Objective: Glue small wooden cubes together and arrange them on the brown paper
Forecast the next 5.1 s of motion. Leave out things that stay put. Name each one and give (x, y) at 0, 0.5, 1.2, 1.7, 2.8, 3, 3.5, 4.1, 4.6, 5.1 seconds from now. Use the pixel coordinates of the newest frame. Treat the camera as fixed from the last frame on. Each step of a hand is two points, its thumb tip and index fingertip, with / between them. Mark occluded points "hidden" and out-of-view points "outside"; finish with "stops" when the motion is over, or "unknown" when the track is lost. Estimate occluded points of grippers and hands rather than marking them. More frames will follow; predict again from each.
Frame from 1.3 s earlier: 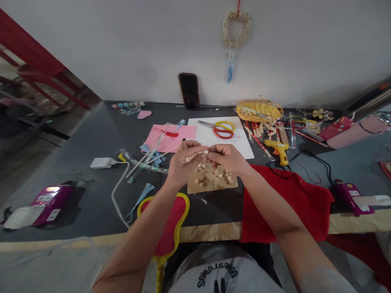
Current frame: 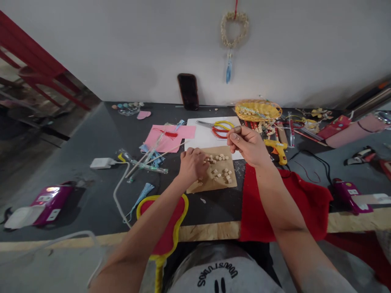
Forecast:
left hand: (206, 162)/(207, 159) (203, 150)/(205, 146) (206, 155)/(209, 152) (205, 154)/(204, 153) (211, 163)/(214, 161) (213, 161)/(215, 159) (209, 156)/(209, 150) (204, 155)/(204, 147) (206, 155)/(207, 153) (204, 154)/(204, 151)
right hand: (230, 134)/(229, 137) (217, 144)/(216, 143) (206, 157)/(207, 160) (208, 154)/(212, 160) (221, 142)/(220, 142) (222, 141)/(221, 142) (212, 149)/(212, 150) (209, 153)/(210, 155) (209, 151)/(210, 155) (214, 145)/(217, 151)

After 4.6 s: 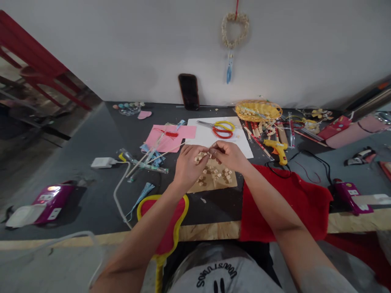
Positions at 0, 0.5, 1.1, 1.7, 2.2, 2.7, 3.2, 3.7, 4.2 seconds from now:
left hand: (206, 155)/(208, 153) (205, 154)/(204, 151) (205, 153)/(206, 152) (205, 160)/(211, 154) (218, 150)/(219, 148) (210, 143)/(211, 142) (195, 137)/(196, 139) (193, 144)/(194, 144) (194, 149)/(195, 154)
right hand: (210, 150)/(211, 155) (215, 145)/(218, 151) (215, 148)/(220, 152) (231, 131)/(232, 135) (219, 142)/(216, 136) (211, 144)/(210, 143) (212, 144)/(207, 142) (216, 137)/(209, 141) (218, 139)/(214, 140)

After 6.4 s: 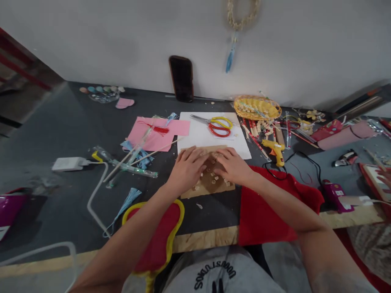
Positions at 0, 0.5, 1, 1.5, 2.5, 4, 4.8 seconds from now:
brown paper sheet: (208, 173) (208, 173) (208, 173) (207, 171) (208, 182) (212, 183) (212, 183)
bunch of small wooden cubes: (210, 173) (210, 173) (210, 173) (211, 174) (211, 183) (213, 187) (213, 187)
left hand: (203, 165)/(208, 157) (201, 163)/(204, 156) (205, 158)/(208, 156) (204, 155)/(209, 149) (206, 161)/(210, 161) (206, 165)/(210, 171) (209, 168)/(211, 175)
right hand: (215, 170)/(213, 156) (218, 168)/(216, 163) (216, 171)/(215, 167) (227, 151)/(221, 149) (231, 158)/(223, 151) (236, 188)/(232, 184) (225, 169)/(216, 160)

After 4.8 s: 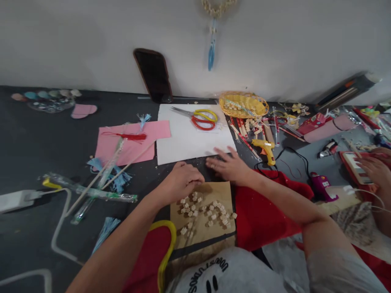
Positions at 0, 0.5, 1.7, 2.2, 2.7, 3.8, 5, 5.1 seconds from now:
brown paper sheet: (202, 214) (202, 214) (202, 214) (201, 206) (202, 201) stops
bunch of small wooden cubes: (205, 213) (205, 213) (205, 213) (204, 213) (200, 200) (199, 191) (191, 195) (193, 194)
left hand: (198, 181)/(202, 187) (199, 181)/(202, 186) (168, 169)/(181, 164) (187, 194)/(196, 185) (191, 191)/(195, 182) (174, 190)/(182, 176) (180, 180)/(183, 179) (183, 178)/(185, 175)
right hand: (217, 177)/(206, 168) (231, 187)/(221, 182) (213, 183)/(206, 170) (231, 176)/(227, 164) (214, 196)/(209, 187) (223, 200)/(220, 178) (197, 218)/(199, 184) (192, 219)/(196, 181)

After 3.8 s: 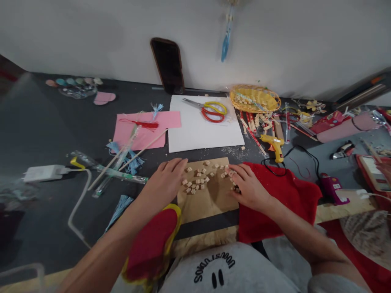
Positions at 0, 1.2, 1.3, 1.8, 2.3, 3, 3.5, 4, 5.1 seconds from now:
brown paper sheet: (208, 188) (208, 188) (208, 188) (207, 191) (221, 178) (182, 157) (179, 163) (203, 185) (213, 191)
bunch of small wooden cubes: (205, 178) (198, 181) (199, 181) (206, 178) (211, 180) (217, 183) (228, 181) (238, 180) (212, 184)
left hand: (182, 176)/(189, 164) (188, 168)/(190, 167) (190, 165)/(192, 164) (195, 182)/(192, 152) (216, 168)/(219, 142) (162, 154)/(176, 131) (164, 155)/(160, 126) (186, 175)/(187, 160) (181, 179)/(188, 166)
right hand: (227, 190)/(226, 169) (201, 204)/(205, 173) (197, 204)/(202, 170) (201, 189)/(201, 170) (233, 162)/(222, 155) (214, 188)/(212, 173) (221, 177)/(219, 174) (229, 166)/(226, 163) (239, 181)/(235, 181)

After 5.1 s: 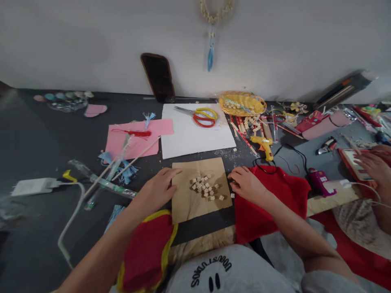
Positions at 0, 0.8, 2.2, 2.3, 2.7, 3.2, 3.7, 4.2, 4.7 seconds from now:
brown paper sheet: (200, 189) (200, 189) (200, 189) (200, 189) (200, 189) (211, 184) (208, 188) (203, 186) (202, 186)
bunch of small wooden cubes: (206, 187) (206, 187) (214, 185) (214, 185) (214, 185) (217, 186) (214, 187) (213, 186) (209, 184)
left hand: (176, 185)/(182, 171) (177, 186)/(185, 173) (181, 185)/(189, 173) (181, 185)/(189, 173) (177, 186)/(187, 173) (198, 182)/(203, 176) (187, 187)/(194, 176) (201, 191)/(211, 184) (193, 181)/(201, 177)
right hand: (234, 182)/(229, 182) (235, 193)/(232, 189) (229, 190)/(224, 185) (227, 186)/(220, 179) (225, 174)/(221, 168) (232, 159)/(228, 160) (220, 182)/(212, 174) (224, 177)/(219, 172) (216, 176)/(212, 178)

